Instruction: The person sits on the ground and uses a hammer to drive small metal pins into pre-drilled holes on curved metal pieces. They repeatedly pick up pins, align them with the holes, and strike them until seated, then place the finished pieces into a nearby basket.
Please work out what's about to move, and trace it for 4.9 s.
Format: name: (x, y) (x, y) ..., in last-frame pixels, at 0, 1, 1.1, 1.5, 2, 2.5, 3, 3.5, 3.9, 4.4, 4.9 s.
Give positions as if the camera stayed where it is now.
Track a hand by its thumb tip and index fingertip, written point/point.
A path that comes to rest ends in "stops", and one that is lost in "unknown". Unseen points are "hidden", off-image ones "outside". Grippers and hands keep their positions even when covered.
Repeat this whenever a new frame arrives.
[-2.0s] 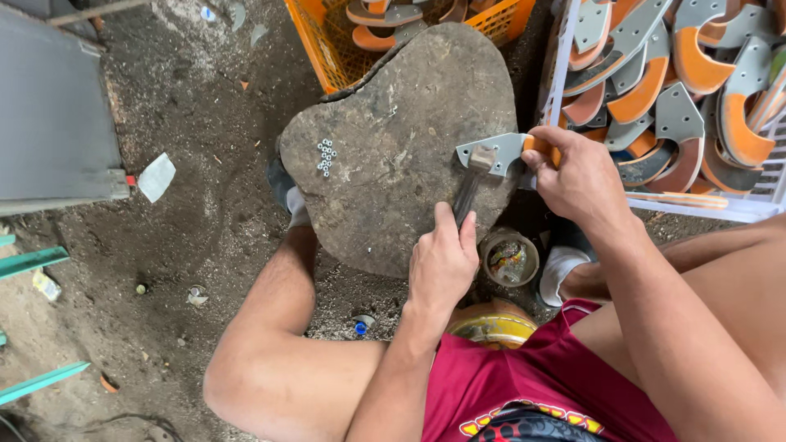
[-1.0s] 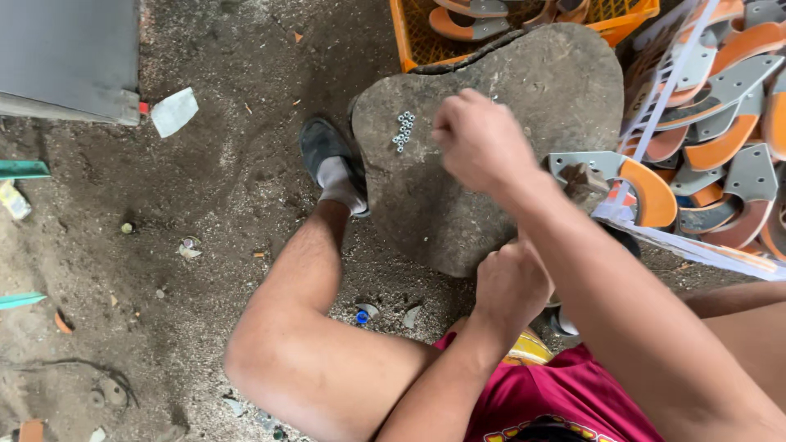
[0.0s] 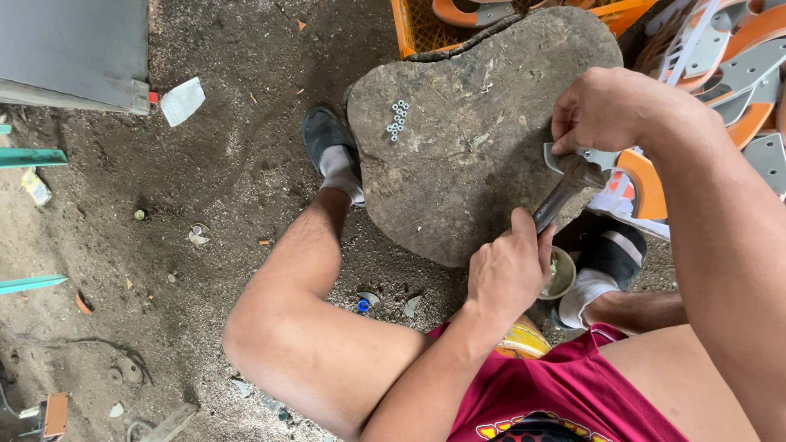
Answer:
hammer with dark handle: (559, 196) (555, 253) (547, 189) (528, 226) (516, 180) (512, 178) (514, 178) (512, 179) (516, 187) (534, 185) (540, 186)
curved grey metal piece with orange grip: (624, 167) (605, 161) (613, 163) (612, 158) (644, 171) outside outside outside hidden hidden hidden
curved grey metal piece with red-orange grip: hidden hidden hidden hidden hidden hidden hidden (758, 158) (609, 160) stops
left hand: (551, 228)/(523, 233) (578, 261)/(576, 232) (546, 220)/(529, 209) (556, 244)/(550, 233) (520, 211)/(503, 218) (516, 209)/(502, 221) (518, 211)/(503, 221) (516, 210)/(503, 220) (521, 217)/(506, 219) (532, 215)/(508, 215) (534, 214)/(508, 212)
right hand: (562, 152)/(563, 137) (604, 164)/(617, 155) (603, 163)/(618, 154) (604, 160)/(618, 154) (633, 160)/(634, 148) (713, 92)/(704, 106) (615, 186)/(635, 185) (780, 140)/(709, 162) (645, 173)/(637, 176) (578, 195)/(595, 162) (577, 199)/(595, 160)

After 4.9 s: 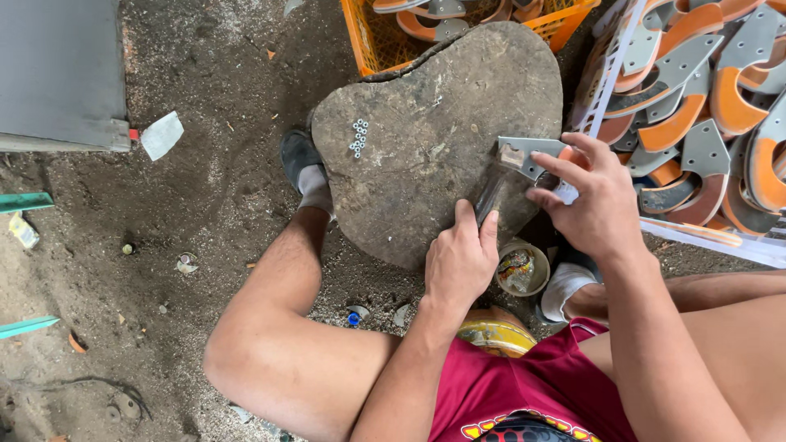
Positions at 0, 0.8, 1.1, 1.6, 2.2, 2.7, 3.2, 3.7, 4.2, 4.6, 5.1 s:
hammer with dark handle: (496, 187) (502, 191) (501, 190) (502, 187) (518, 165) (498, 185) (499, 187) (495, 188) (521, 179) (536, 180) (524, 180)
curved grey metal piece with red-orange grip: (555, 155) (579, 154) (562, 160) (558, 156) (536, 164) (536, 164) (536, 164) (558, 153) (566, 153) stops
left hand: (493, 213)/(471, 213) (500, 222)/(481, 227) (500, 217)/(479, 223) (498, 216)/(476, 218) (500, 234)/(489, 224) (492, 221)/(471, 220) (496, 216)/(472, 215) (495, 217)/(471, 218) (519, 216)/(499, 213) (532, 206)/(509, 208) (523, 209)/(496, 210)
right hand: (533, 196)/(544, 159) (578, 166)/(582, 138) (558, 172)/(562, 142) (556, 168)/(558, 133) (366, 123)/(356, 108) (491, 108)/(495, 99) (554, 158)/(546, 148) (561, 151)/(566, 132) (568, 158)/(577, 148) stops

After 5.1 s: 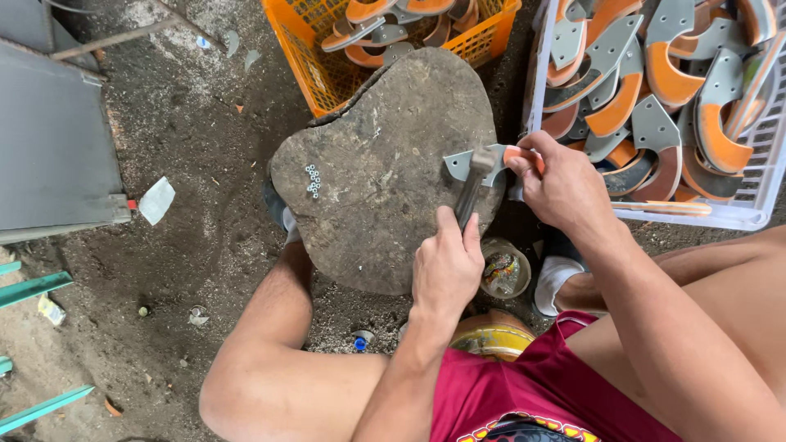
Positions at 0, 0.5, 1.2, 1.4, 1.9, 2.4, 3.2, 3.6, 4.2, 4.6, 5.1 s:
hammer with dark handle: (472, 188) (461, 194) (483, 167) (480, 173) (458, 198) (457, 199) (453, 201) (472, 205) (450, 237) (465, 203) (456, 227)
curved grey metal piece with red-orange grip: (504, 157) (472, 170) (472, 170) (472, 170) (472, 170) (472, 170) (493, 162) (515, 153) (509, 155) (508, 158) (526, 175)
left hand: (475, 215)/(453, 219) (464, 225)/(444, 228) (480, 245)/(475, 244) (473, 241)/(461, 233) (459, 226)/(438, 227) (460, 227)/(440, 230) (457, 228)/(438, 232) (466, 253)/(450, 237) (463, 252)/(447, 240) (466, 232)/(443, 227) (463, 240)/(443, 226)
right hand: (512, 158)/(523, 146) (465, 142)/(469, 133) (336, 158)/(329, 159) (335, 166)/(332, 161) (507, 184)/(495, 173) (506, 186)/(490, 174) (513, 159)/(514, 133) (516, 164)/(520, 139) (518, 167)/(520, 140) (519, 167)/(522, 140) (363, 175)/(354, 166)

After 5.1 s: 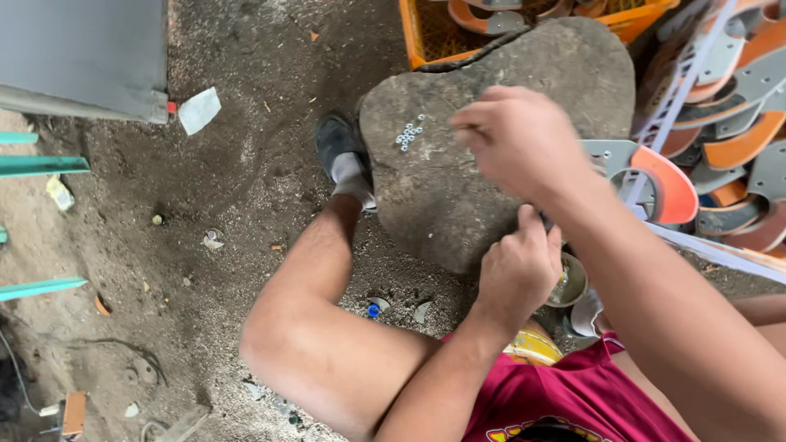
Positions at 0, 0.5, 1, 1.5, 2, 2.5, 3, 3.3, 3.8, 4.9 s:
hammer with dark handle: (547, 217) (588, 170) (572, 204) (573, 205) (570, 206) (570, 204) (565, 202) (571, 191) (556, 165) (552, 166)
curved grey metal piece with red-orange grip: (643, 168) (643, 168) (643, 168) (643, 168) (643, 168) (643, 168) (623, 155) (624, 160) (635, 151) (633, 156)
left hand: (552, 232)/(529, 213) (558, 235)/(532, 226) (556, 234)/(530, 238) (559, 235)/(532, 236) (559, 235)/(532, 236) (560, 235)/(531, 236) (556, 233)/(527, 236) (566, 231)/(540, 230) (552, 205)/(524, 199) (551, 216)/(526, 211)
right hand: (474, 135)/(464, 123) (465, 114)/(462, 107) (589, 145)/(577, 135) (582, 149)/(579, 137) (579, 151)/(570, 140) (585, 142)/(575, 126) (624, 154)/(631, 147) (622, 160)/(638, 158) (624, 160)/(641, 155) (630, 157)/(645, 150)

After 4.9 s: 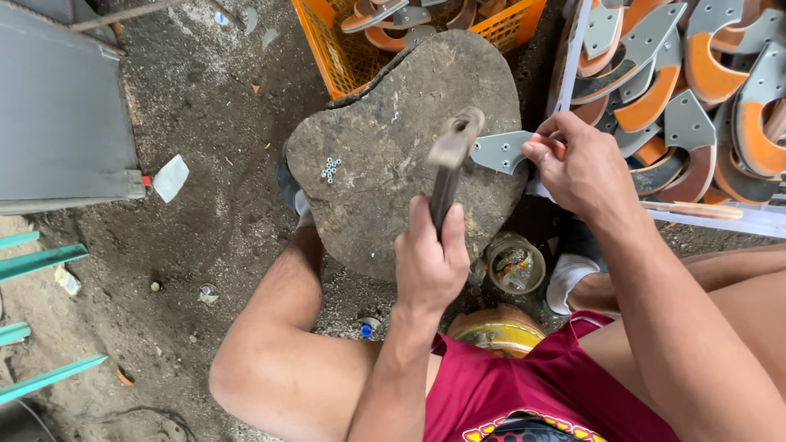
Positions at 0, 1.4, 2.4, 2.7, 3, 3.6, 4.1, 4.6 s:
hammer with dark handle: (448, 172) (438, 197) (473, 176) (459, 208) (495, 187) (466, 190) (468, 179) (394, 191)
curved grey metal piece with red-orange grip: (526, 146) (527, 144) (531, 147) (528, 144) (535, 144) (532, 141) (528, 146) (540, 158)
left hand: (456, 218)/(439, 216) (461, 226)/(441, 205) (478, 200)/(457, 205) (475, 217)/(456, 210) (494, 223)/(475, 220) (480, 212)/(461, 207) (470, 203)/(450, 207) (416, 222)/(414, 235)
right hand: (527, 146)/(543, 136) (525, 144)/(542, 133) (527, 146)/(545, 135) (527, 145)/(544, 134) (531, 146)/(544, 133) (530, 144)/(546, 133) (526, 146)/(542, 135) (548, 157)/(552, 139)

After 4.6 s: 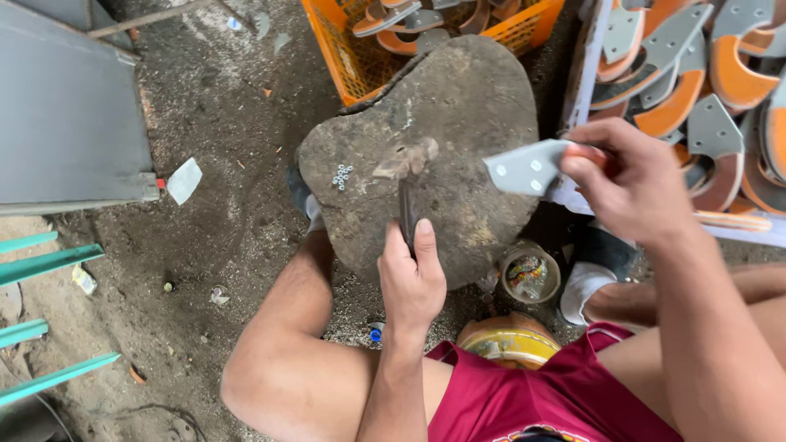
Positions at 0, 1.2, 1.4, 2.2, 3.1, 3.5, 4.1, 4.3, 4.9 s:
hammer with dark handle: (407, 190) (458, 199) (464, 202) (475, 210) (470, 210) (464, 206) (462, 206) (448, 207) (468, 196)
curved grey metal piece with red-orange grip: (559, 160) (574, 209) (545, 217) (546, 240) (427, 22) stops
curved grey metal piece with orange grip: (679, 102) (679, 102) (679, 102) (679, 102) (675, 98) (673, 96) outside (645, 100) (533, 160)
left hand: (428, 222)/(425, 235) (464, 229)/(455, 239) (469, 231)/(458, 239) (477, 236)/(463, 242) (468, 238)/(454, 234) (465, 233)/(458, 240) (463, 235)/(457, 242) (459, 238)/(453, 241) (471, 228)/(448, 212)
right hand: (566, 159)/(570, 141) (577, 188)/(550, 201) (556, 213)/(517, 229) (555, 244)/(529, 271) outside (641, 126)/(690, 99) outside (666, 133)/(656, 143) (542, 167)/(545, 136)

